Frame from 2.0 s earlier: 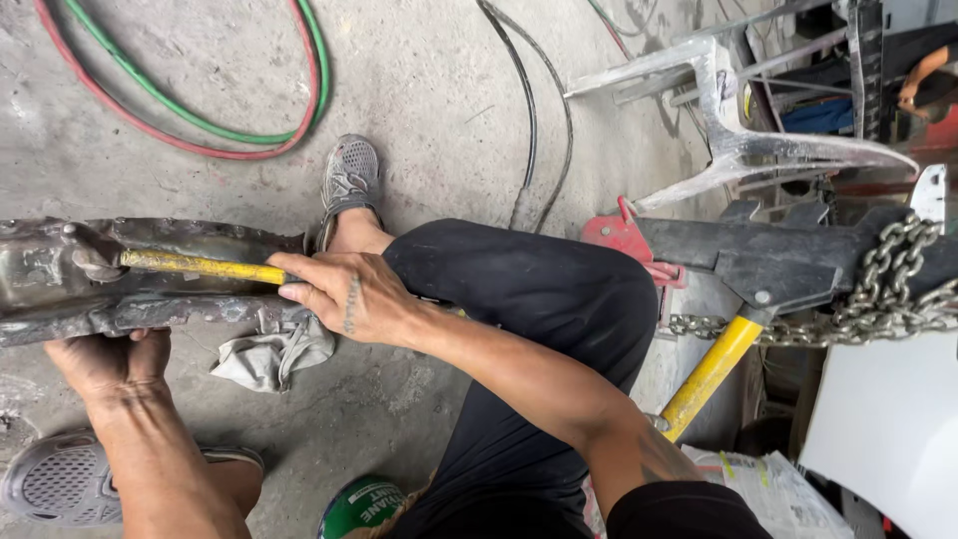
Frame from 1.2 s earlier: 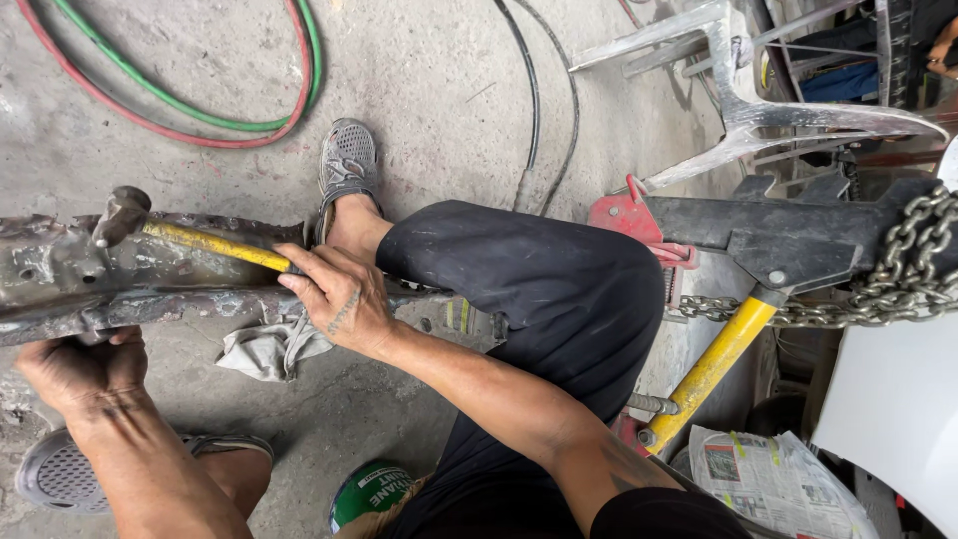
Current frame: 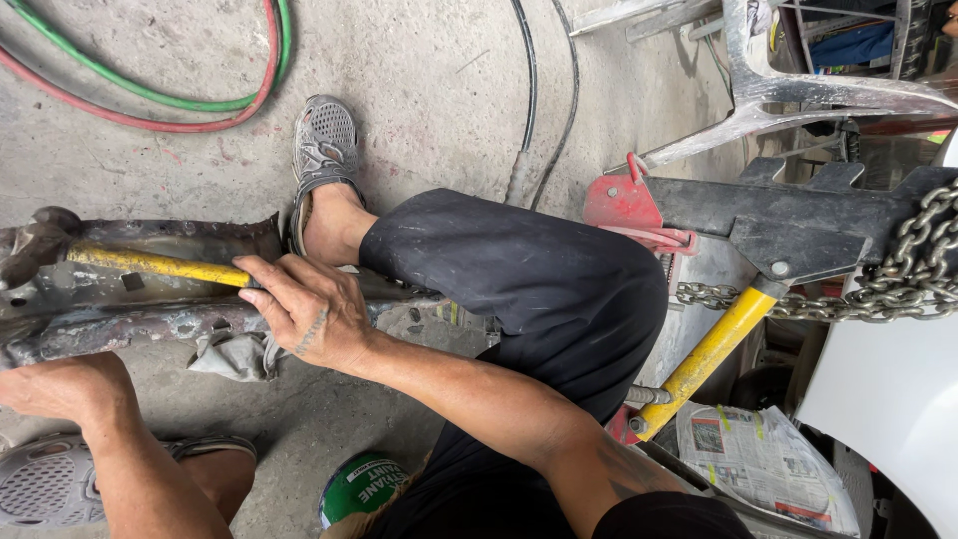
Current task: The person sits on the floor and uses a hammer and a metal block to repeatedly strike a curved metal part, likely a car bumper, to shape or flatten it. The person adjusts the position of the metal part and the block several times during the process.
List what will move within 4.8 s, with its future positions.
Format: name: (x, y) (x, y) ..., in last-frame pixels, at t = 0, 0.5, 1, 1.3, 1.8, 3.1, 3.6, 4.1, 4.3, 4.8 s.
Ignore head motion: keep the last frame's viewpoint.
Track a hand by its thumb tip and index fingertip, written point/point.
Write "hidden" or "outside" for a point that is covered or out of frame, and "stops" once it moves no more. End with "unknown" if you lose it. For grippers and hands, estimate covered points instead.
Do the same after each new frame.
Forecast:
yellow-handled hammer: (138, 262) (141, 262) (169, 255) (200, 206) (225, 218) (239, 294) (622, 310) (590, 308) (593, 303) (595, 316)
long curved metal bumper beam: (90, 296) (81, 301) (135, 304) stops
small dark metal dolly: hidden hidden outside hidden hidden hidden hidden hidden (76, 325) hidden
left hand: (74, 324)/(58, 324) (50, 341)/(46, 339) outside outside outside unknown
right hand: (246, 295)/(239, 261) (245, 294)/(238, 261) (259, 280)/(255, 256) (273, 262)/(280, 231) (277, 259)/(277, 233) (288, 322)/(288, 269) (639, 353)/(670, 331) (617, 345)/(647, 331) (612, 339)/(644, 327) (621, 352)/(648, 331)

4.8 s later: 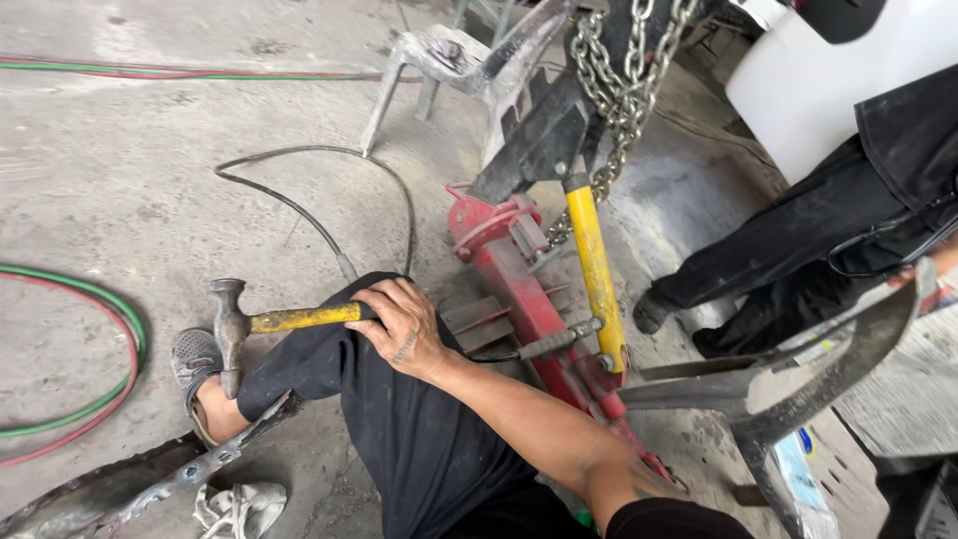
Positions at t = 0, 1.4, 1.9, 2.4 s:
yellow-handled hammer: (292, 319) (343, 262) (345, 243) (348, 240)
left hand: (155, 469)/(147, 457) outside unknown
right hand: (351, 324)/(360, 296) (382, 282)/(396, 258) (386, 279)/(400, 260) (387, 276)/(399, 256)

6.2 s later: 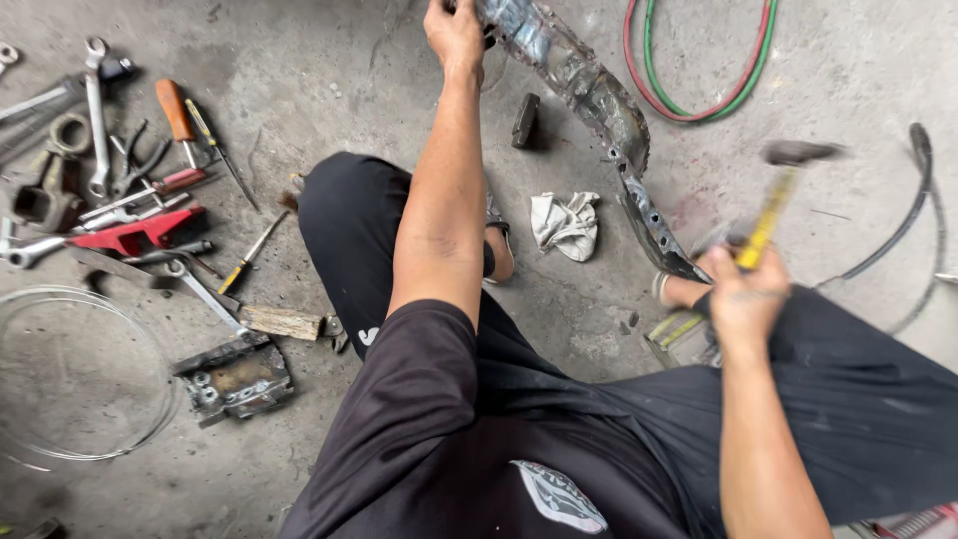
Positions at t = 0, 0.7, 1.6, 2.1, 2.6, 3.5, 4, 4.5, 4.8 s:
yellow-handled hammer: (769, 213) (635, 184) (817, 202) (702, 99) (660, 78) (664, 89) (663, 79) (674, 75) (675, 82)
long curved metal bumper beam: (531, 37) outside (615, 26) (588, 22) (534, 21) (551, 16) (552, 23) (538, 21) (536, 3)
flat rectangular steel block: (525, 120) (525, 120) (525, 120) (525, 120) (525, 120) (528, 120) (529, 119) (527, 94) (532, 99)
small dark metal dolly: hidden outside (551, 105) (561, 103) hidden hidden hidden hidden hidden
left hand: outside outside (547, 68)/(542, 75) (559, 66)/(560, 80) (539, 139)/(523, 140) (543, 106)/(535, 99) (529, 122)/(511, 108) (500, 83)/(511, 73) (486, 54)/(504, 71)
right hand: (717, 247)/(737, 238) (619, 214)/(640, 196) (824, 240)/(836, 208) (689, 143)/(715, 107) (653, 125)/(671, 98) (651, 130)/(673, 102) (653, 129)/(668, 98) (654, 124)/(672, 101) (655, 131)/(668, 103)

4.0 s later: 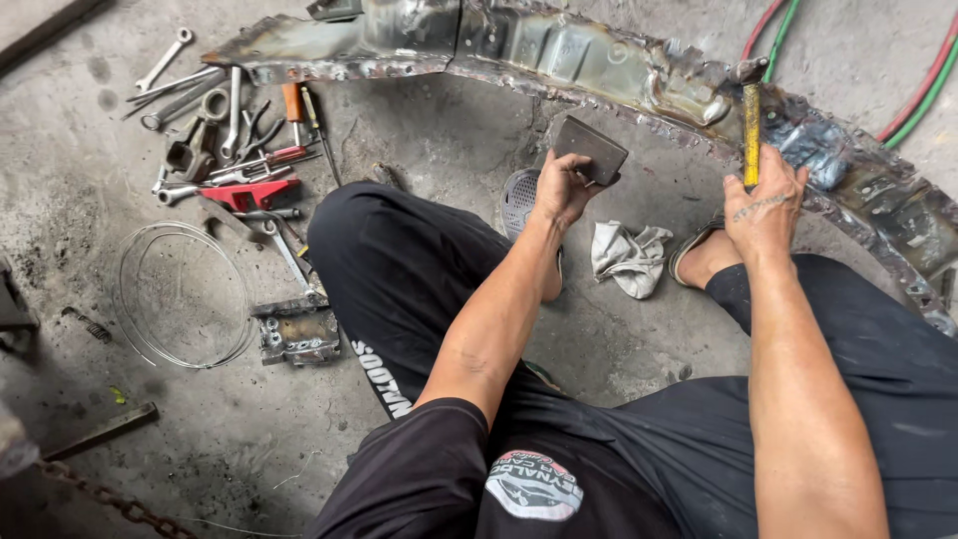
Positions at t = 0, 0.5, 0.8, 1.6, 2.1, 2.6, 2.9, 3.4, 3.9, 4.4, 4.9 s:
yellow-handled hammer: (751, 127) (765, 125) (763, 135) (789, 186) (689, 173) (721, 217) (674, 192) (699, 157) (696, 165) (754, 242) (827, 259)
long curved metal bumper beam: (606, 67) (607, 63) (608, 65) (614, 68) (612, 73) (610, 74) (622, 74) (617, 77) (627, 82) (619, 73) (623, 82)
flat rectangular steel block: (590, 151) (590, 126) (596, 131) (603, 135) (596, 138) (602, 144) (603, 140) (622, 152) (632, 144) (628, 149) (645, 159)
left hand: (588, 155)/(575, 136) (562, 112)/(579, 101) (552, 82)/(575, 97) (556, 90)/(565, 102) (554, 98)/(552, 114) (552, 99)/(566, 102) (554, 98)/(569, 104) (574, 107)/(584, 114) (589, 102)/(597, 108) (588, 102)/(590, 104) (615, 112)/(615, 115)
right hand: (729, 181)/(754, 150) (730, 176)/(757, 154) (729, 185)/(750, 156) (700, 175)/(708, 167) (642, 198)/(657, 186) (657, 205)/(670, 200) (654, 208)/(666, 204) (684, 213)/(690, 224) (683, 203)/(694, 202) (685, 222)/(694, 229) (724, 240)/(727, 235)

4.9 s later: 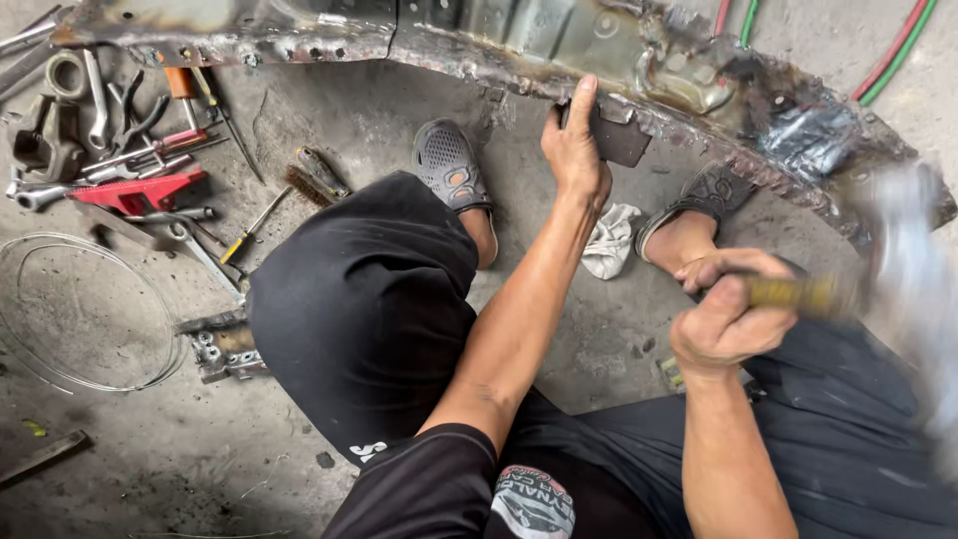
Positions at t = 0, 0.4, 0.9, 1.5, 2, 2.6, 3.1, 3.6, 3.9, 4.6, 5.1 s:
yellow-handled hammer: (831, 296) (768, 255) (783, 209) (704, 258) (691, 191) (698, 214) (715, 165) (598, 312) (590, 197) (656, 190) (725, 145)
long curved metal bumper beam: (591, 42) (588, 43) (588, 53) (591, 46) (600, 38) (596, 37) (592, 26) (593, 65) (599, 84) (550, 84) (630, 43)
flat rectangular steel block: (617, 138) (613, 139) (634, 155) (635, 148) (637, 141) (558, 114) (566, 109) (551, 130) (559, 136) (530, 141) (596, 124)
left hand: (583, 83)/(581, 80) (581, 82)/(575, 76) (597, 96)/(601, 94) (599, 96)/(603, 92) (597, 97)/(605, 89) (486, 80)/(524, 66) (500, 72)/(533, 68) (489, 86)/(520, 81) (480, 101)/(523, 93) (468, 112)/(502, 89) (555, 58)/(562, 69)
right hand: (717, 269)/(717, 254) (699, 242)/(697, 245) (729, 261)/(720, 263) (670, 237)/(686, 233) (668, 224)/(683, 233) (668, 252)/(665, 248) (659, 192)/(668, 194) (601, 249)/(615, 247) (628, 220)/(638, 214) (657, 228)/(679, 221) (733, 189)/(771, 160)

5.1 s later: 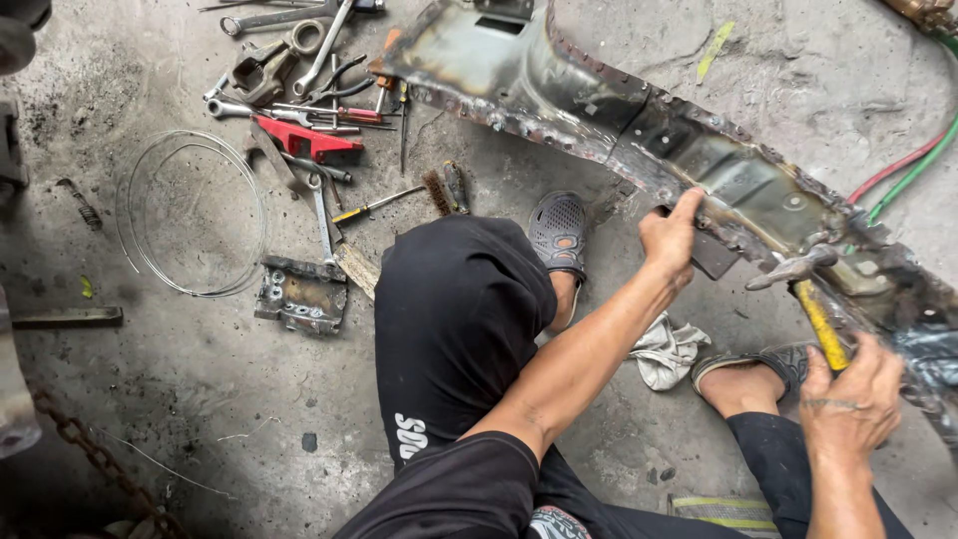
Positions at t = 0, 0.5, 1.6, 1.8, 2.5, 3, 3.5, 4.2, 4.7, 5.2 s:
yellow-handled hammer: (816, 314) (865, 345) (800, 276) (800, 252) (784, 262) (762, 237) (773, 229) (764, 248) (792, 261) (796, 280)
long curved metal bumper beam: (763, 202) (800, 267) (840, 261) (833, 248) (826, 264) (811, 241) (799, 224) (838, 264) (833, 262) (755, 234)
flat rectangular steel block: (707, 252) (747, 338) (718, 282) (691, 282) (613, 262) (622, 364) (628, 498) (631, 386) (614, 281) (612, 249)
left hand: (696, 188)/(693, 197) (751, 268)/(744, 279) (712, 224)/(711, 235) (693, 230)/(689, 229) (589, 204)/(594, 213) (637, 312)/(637, 313) (645, 460)/(644, 433) (638, 340)/(632, 334) (572, 248)/(597, 246) (570, 226)/(592, 215)
right hand: (811, 354)/(856, 344) (896, 387)/(901, 365) (786, 313)/(817, 285) (789, 299)/(810, 284) (805, 310)/(810, 306) (761, 275)/(792, 262) (759, 270)/(798, 252) (773, 296)/(808, 256) (786, 309)/(812, 287) (771, 328)/(798, 308)

